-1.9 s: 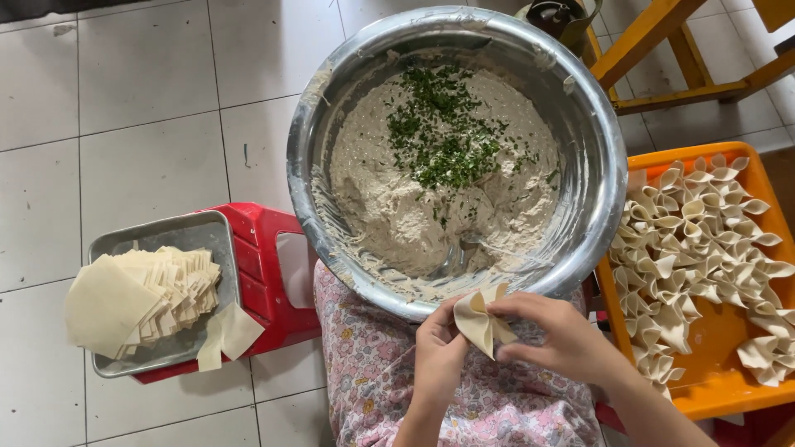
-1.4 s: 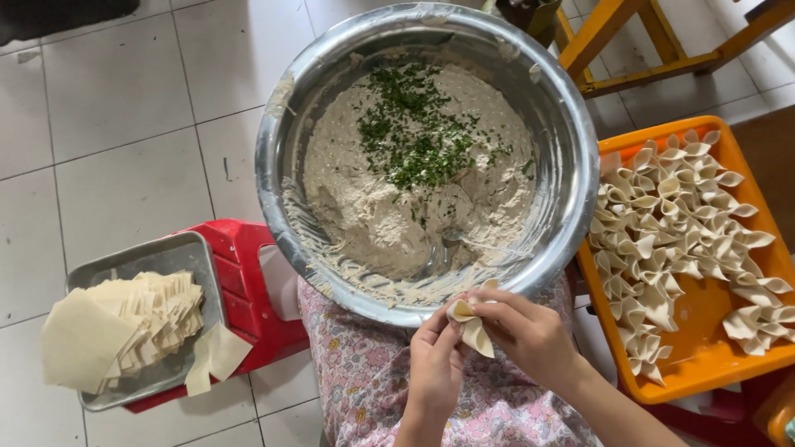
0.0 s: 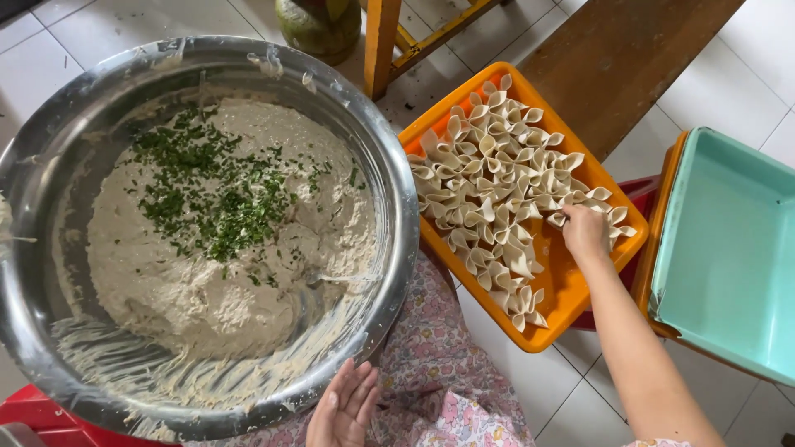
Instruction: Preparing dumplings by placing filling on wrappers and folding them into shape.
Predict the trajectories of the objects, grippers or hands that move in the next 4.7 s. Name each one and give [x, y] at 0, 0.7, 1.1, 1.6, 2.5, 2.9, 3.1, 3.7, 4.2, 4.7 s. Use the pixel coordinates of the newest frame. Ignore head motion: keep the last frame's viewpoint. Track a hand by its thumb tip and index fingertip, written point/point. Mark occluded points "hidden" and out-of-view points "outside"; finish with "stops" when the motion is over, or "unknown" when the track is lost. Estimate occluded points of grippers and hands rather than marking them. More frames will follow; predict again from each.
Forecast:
folded dumpling: [523, 258] [523, 258] [523, 258] [523, 258] [523, 258] [530, 252] [552, 264] [414, 366] [341, 401] [345, 399]
left hand: [334, 391]/[349, 366] [329, 397]/[346, 368] [320, 406]/[337, 377] [313, 406]/[331, 377] [318, 407]/[337, 377] [313, 411]/[331, 381] [324, 407]/[341, 375] [397, 371]/[403, 358] [328, 390]/[334, 380] [341, 390]/[342, 374]
right hand: [578, 221]/[562, 207] [554, 264]/[562, 234] [544, 269]/[543, 243] [529, 259]/[533, 231] [538, 276]/[520, 253] [551, 273]/[529, 257] [554, 275]/[542, 260] [415, 386]/[397, 344] [368, 408]/[354, 399] [388, 409]/[325, 381]

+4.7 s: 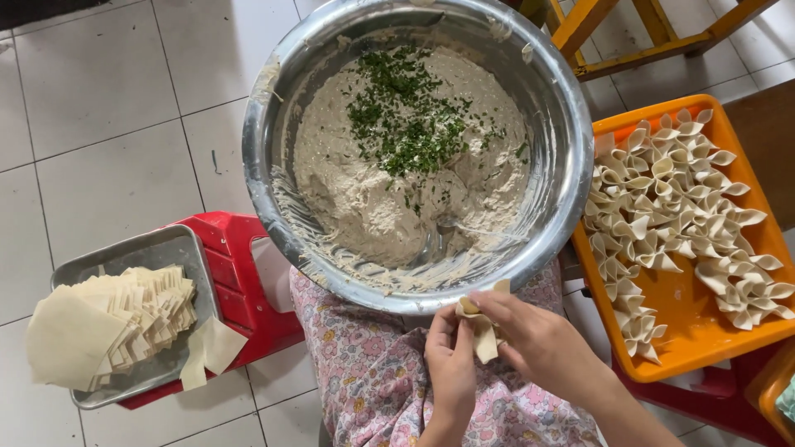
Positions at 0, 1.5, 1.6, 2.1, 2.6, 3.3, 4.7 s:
folded dumpling: [482, 320] [707, 269] [697, 266] [686, 255] hidden hidden hidden
square dumpling wrapper: hidden hidden hidden hidden [148, 290] [63, 331] [16, 393]
metal spoon: [475, 230] [475, 230] [475, 230] [475, 230] [475, 230] [469, 224] [437, 265]
left hand: [470, 316]/[473, 305] [450, 310]/[465, 291] [429, 318]/[447, 301] [419, 320]/[437, 306] [329, 345]/[346, 361] [126, 336]/[83, 334] outside
right hand: [502, 353]/[476, 296] [686, 292]/[678, 277] [689, 293]/[673, 275] [690, 276]/[673, 259] [714, 224]/[710, 210] [511, 223]/[487, 223] [475, 264]/[462, 262]

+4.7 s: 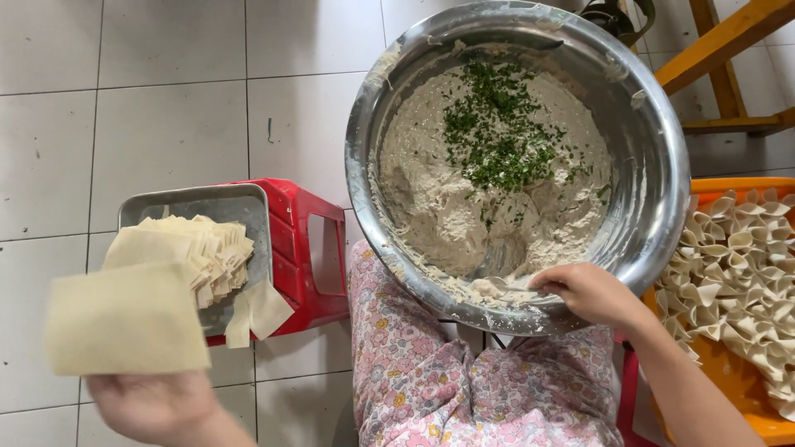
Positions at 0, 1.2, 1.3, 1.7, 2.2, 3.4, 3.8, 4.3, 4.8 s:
square dumpling wrapper: [127, 319] [445, 308] [439, 308] [454, 321] [465, 320] [480, 321] [500, 329] [512, 322] [518, 320]
metal spoon: [519, 286] [488, 306] [523, 299] [536, 248] stops
left hand: [91, 355]/[83, 304] [396, 303]/[433, 279] [394, 305]/[426, 281] [389, 311]/[427, 281] [406, 309]/[444, 279] [464, 325]/[466, 314] [503, 341]/[496, 318] [493, 336]/[491, 310] [516, 347]/[490, 303]
right hand: [547, 292]/[530, 287] [536, 314]/[525, 309] [561, 310]/[544, 305] [577, 259]/[546, 250] [518, 384]/[515, 341] [512, 323]/[511, 317] [515, 314]/[515, 313] [512, 314]/[502, 301] [514, 309]/[507, 297]

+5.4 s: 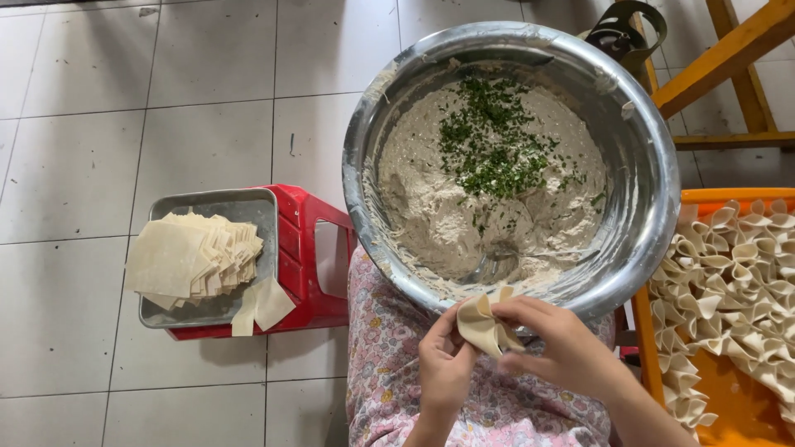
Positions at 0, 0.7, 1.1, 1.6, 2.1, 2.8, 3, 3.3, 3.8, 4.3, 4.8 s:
square dumpling wrapper: [487, 323] [487, 324] [500, 316] [522, 326] [569, 340] [713, 361] [717, 357] hidden hidden hidden hidden
square dumpling wrapper: [164, 258] [164, 258] [164, 258] [164, 258] [164, 258] [164, 258] [164, 258] [164, 258] [164, 258] [151, 248] [161, 252]
metal spoon: [537, 256] [537, 256] [537, 256] [537, 256] [537, 256] [537, 256] [537, 256] [537, 256] [544, 248] [531, 262] [500, 279]
left hand: [487, 333]/[477, 297] [476, 317]/[484, 304] [489, 342]/[482, 299] [501, 320]/[501, 305] [544, 337]/[544, 312] [524, 341]/[533, 329] [507, 339]/[522, 326] [450, 340]/[454, 321] [191, 304]/[177, 296] [202, 245]/[180, 237] [123, 257]/[136, 259]
right hand: [501, 366]/[487, 309] [491, 338]/[492, 317] [506, 327]/[497, 322] [531, 357]/[538, 301] [557, 349]/[555, 339] [706, 374]/[690, 370] [711, 377]/[693, 377] outside [565, 252]/[565, 250] [574, 269]/[553, 259] [534, 283]/[523, 278]

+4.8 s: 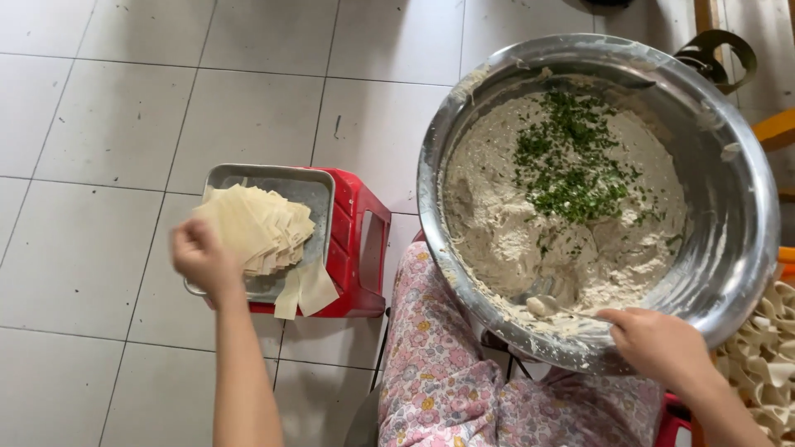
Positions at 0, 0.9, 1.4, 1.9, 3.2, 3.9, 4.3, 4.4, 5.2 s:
square dumpling wrapper: [231, 227] [413, 322] [506, 327] [489, 325] [513, 342] [563, 363] [550, 359] [547, 347] [576, 362]
metal spoon: [574, 313] [555, 304] [536, 331] [595, 329] [587, 288] [602, 293] stops
left hand: [194, 226]/[206, 231] [423, 351]/[376, 320] [464, 317]/[485, 290] [438, 312]/[469, 292] [450, 323]/[492, 295] [536, 368]/[588, 345] [560, 380]/[555, 340] [531, 353]/[526, 333] [564, 382]/[568, 362]
right hand: [609, 323]/[593, 314] [609, 329]/[580, 321] [590, 355]/[572, 331] [642, 353]/[629, 334] [621, 309]/[599, 292] [583, 363]/[590, 360] [576, 357]/[586, 343] [577, 359]/[582, 347] [590, 370]/[596, 358]

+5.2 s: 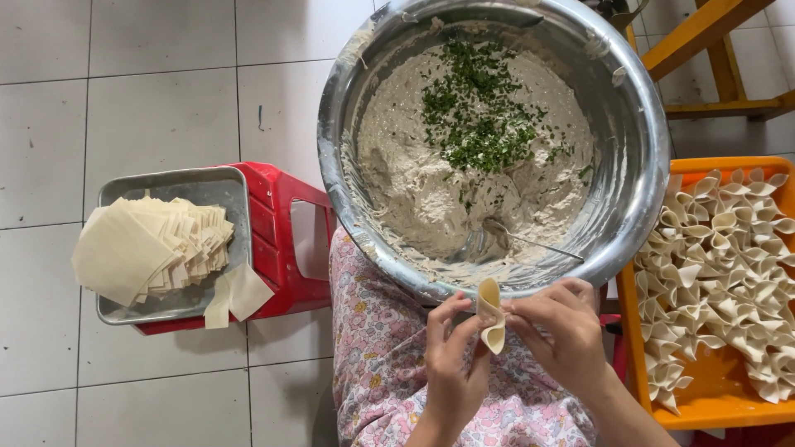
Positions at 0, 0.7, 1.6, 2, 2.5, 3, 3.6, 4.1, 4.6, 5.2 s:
square dumpling wrapper: [491, 315] [498, 309] [496, 328] [497, 317] [506, 326] [629, 338] [701, 350] [703, 337] hidden hidden
left hand: [489, 336]/[488, 316] [487, 343]/[468, 295] [498, 344]/[492, 302] [494, 353]/[490, 293] [491, 319]/[499, 304] [538, 338]/[550, 325] [490, 339]/[517, 335] [478, 336]/[505, 332] [349, 341]/[363, 348] [161, 261]/[126, 248]
right hand: [506, 319]/[509, 307] [496, 294]/[487, 286] [506, 327]/[495, 317] [506, 324]/[502, 305] [514, 335]/[507, 335] [616, 353]/[615, 338] [699, 358]/[697, 344] [709, 357]/[705, 338] [646, 281]/[640, 266] [586, 244]/[547, 233]

